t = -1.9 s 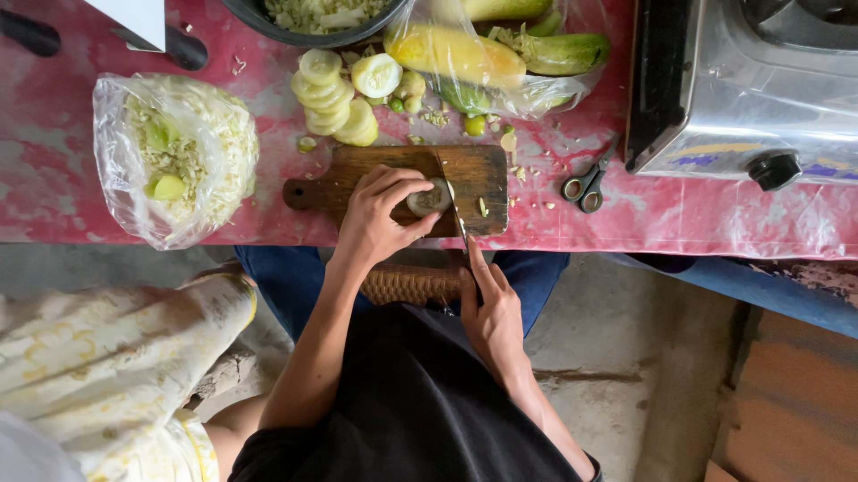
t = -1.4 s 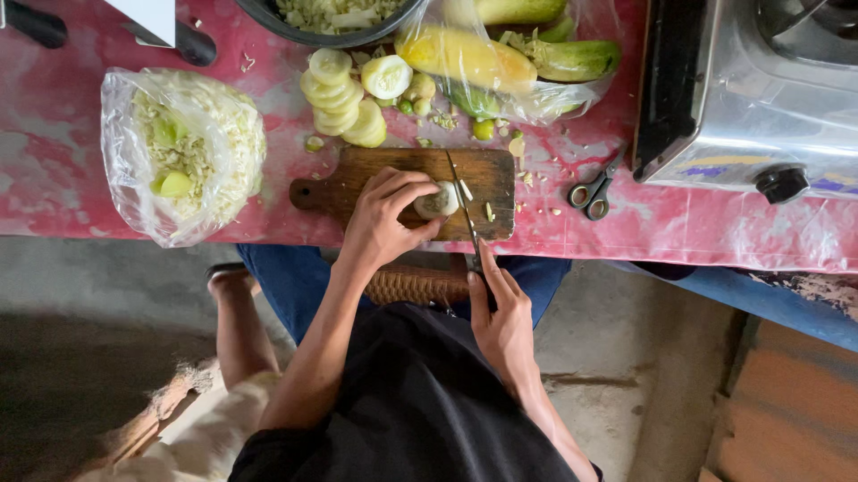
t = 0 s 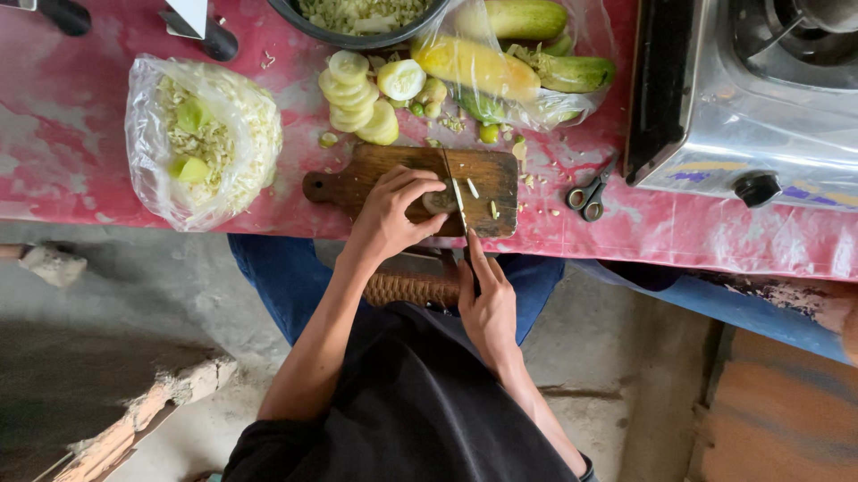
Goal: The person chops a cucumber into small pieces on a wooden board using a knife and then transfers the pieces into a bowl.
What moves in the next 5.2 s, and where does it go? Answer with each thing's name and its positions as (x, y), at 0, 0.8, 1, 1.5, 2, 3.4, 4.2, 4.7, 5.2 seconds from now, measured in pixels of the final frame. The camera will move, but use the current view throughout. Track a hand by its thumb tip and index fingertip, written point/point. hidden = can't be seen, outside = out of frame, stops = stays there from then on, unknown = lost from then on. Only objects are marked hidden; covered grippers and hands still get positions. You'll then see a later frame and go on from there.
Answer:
right hand: (464, 266)/(472, 230) (464, 274)/(472, 238) (460, 262)/(466, 226) (471, 269)/(482, 235) (459, 263)/(466, 226) (464, 259)/(475, 225) (454, 252)/(461, 219) (457, 264)/(467, 230) (480, 260)/(491, 225)

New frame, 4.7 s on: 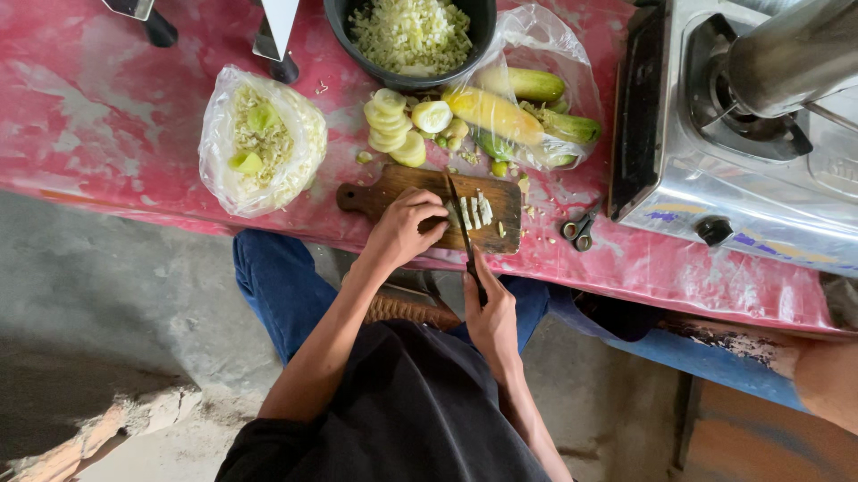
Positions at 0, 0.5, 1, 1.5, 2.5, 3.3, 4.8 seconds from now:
black-handled kitchen knife: (465, 237) (487, 239) (467, 244) (464, 234) (471, 241) (462, 240) (509, 249)
stack of cucumber slices: (452, 214) (451, 215) (452, 214) (452, 215) (452, 213) (451, 215) (477, 215)
left hand: (443, 224)/(443, 214) (447, 225)/(447, 217) (443, 223)/(445, 214) (443, 224)/(446, 214) (444, 223)/(445, 216) (441, 221)/(444, 214) (462, 231)/(462, 226)
right hand: (467, 274)/(476, 246) (486, 273)/(496, 244) (467, 277)/(479, 253) (463, 266)/(471, 237) (472, 278)/(483, 253) (462, 278)/(472, 248) (504, 279)/(515, 254)

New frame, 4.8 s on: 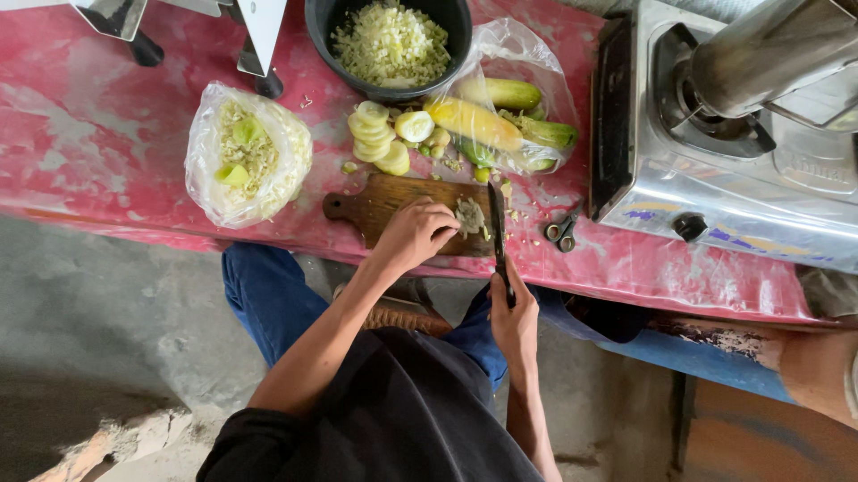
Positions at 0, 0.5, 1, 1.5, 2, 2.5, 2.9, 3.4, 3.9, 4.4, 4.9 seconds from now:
black-handled kitchen knife: (499, 248) (510, 249) (511, 263) (503, 261) (501, 261) (479, 239) (472, 247) (485, 252) (494, 259) (492, 265) (481, 265)
stack of cucumber slices: (466, 216) (473, 219) (476, 223) (467, 224) (455, 228) (454, 227) (452, 229) (459, 227) stops
left hand: (453, 232)/(452, 228) (466, 238)/(487, 202) (468, 242)/(489, 220) (462, 239)/(478, 219) (456, 241)/(460, 218) (440, 242)/(459, 218) (445, 237)/(460, 222) (458, 238)/(463, 227) stops
right hand: (495, 277)/(505, 252) (507, 282)/(516, 257) (505, 297)/(517, 273) (497, 293)/(509, 270) (496, 294)/(508, 272) (474, 270)/(483, 249) (462, 282)/(475, 258) (475, 289)/(490, 263) (485, 296)/(500, 272) (486, 302)/(500, 275) (473, 300)/(487, 272)

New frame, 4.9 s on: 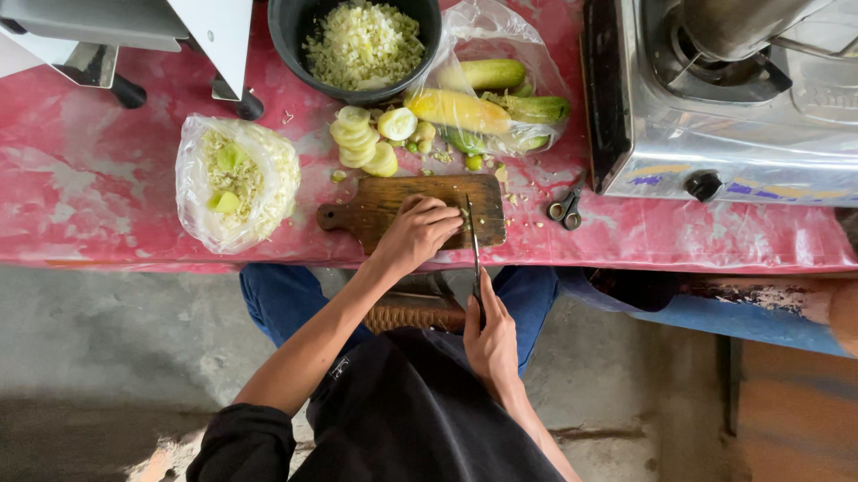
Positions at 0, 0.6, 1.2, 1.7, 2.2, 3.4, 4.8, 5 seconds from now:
black-handled kitchen knife: (476, 260) (483, 249) (473, 257) (482, 251) (469, 249) (464, 236) (471, 245) (464, 252)
left hand: (453, 233)/(459, 221) (453, 234)/(457, 221) (452, 231)/(456, 219) (454, 237)/(452, 220) (451, 232)/(451, 222) (449, 235)/(452, 222) (442, 237)/(442, 216) (439, 235)/(441, 221)
right hand: (472, 297)/(484, 266) (480, 281)/(491, 253) (470, 291)/(481, 262) (479, 288)/(490, 260) (468, 286)/(477, 255) (465, 268)/(472, 236) (469, 280)/(481, 250) (465, 293)/(476, 261)

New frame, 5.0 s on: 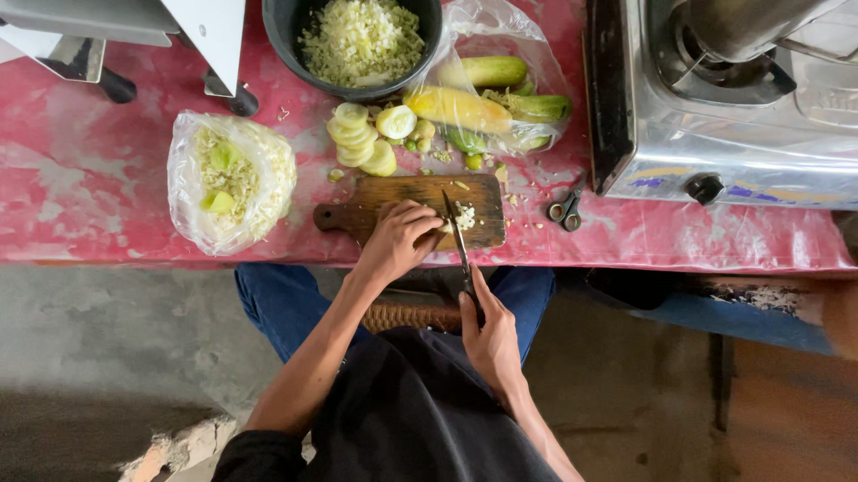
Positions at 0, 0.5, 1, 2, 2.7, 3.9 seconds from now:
black-handled kitchen knife: (463, 256) (454, 247) (456, 244) (454, 243) (443, 245) (495, 243)
right hand: (464, 297)/(475, 264) (454, 285)/(463, 252) (456, 280)/(468, 247) (453, 277)/(464, 249) (447, 287)/(453, 255) (493, 277)/(506, 251)

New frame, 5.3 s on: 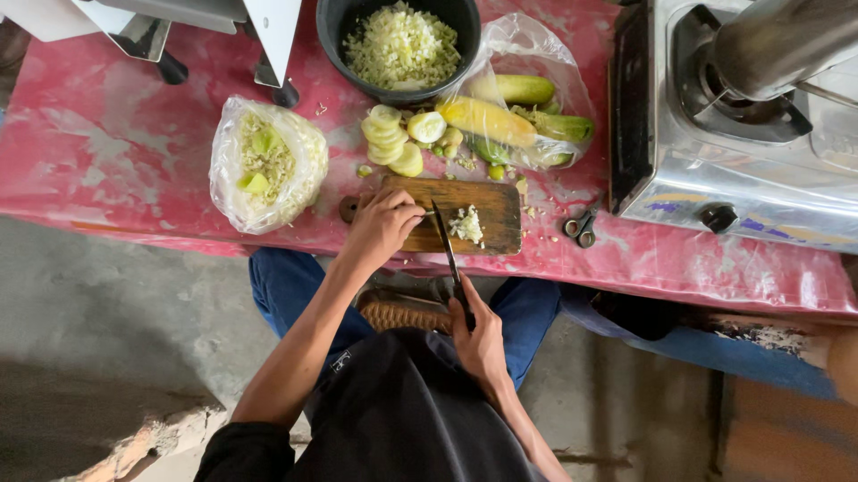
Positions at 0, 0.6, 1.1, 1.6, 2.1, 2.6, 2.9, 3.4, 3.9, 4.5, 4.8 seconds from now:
black-handled kitchen knife: (452, 264) (461, 257) (456, 250) (465, 244) (448, 252) (453, 250) (457, 254) (488, 273) (468, 273) (457, 260) (453, 258)
left hand: (419, 219)/(419, 214) (436, 231)/(439, 224) (434, 234)/(437, 226) (435, 236)/(437, 228) (429, 243)/(429, 234) (443, 248)/(449, 231) (452, 237)/(447, 233) (437, 205)/(438, 200) (437, 234)/(435, 228) stops
right hand: (454, 301)/(463, 273) (460, 292)/(472, 263) (457, 285)/(466, 257) (464, 281)/(474, 251) (448, 287)/(458, 257) (454, 282)/(460, 250) (460, 286)/(467, 255) (492, 313)/(498, 288) (468, 313)/(480, 288) (458, 297)/(469, 273) (451, 290)/(465, 267)

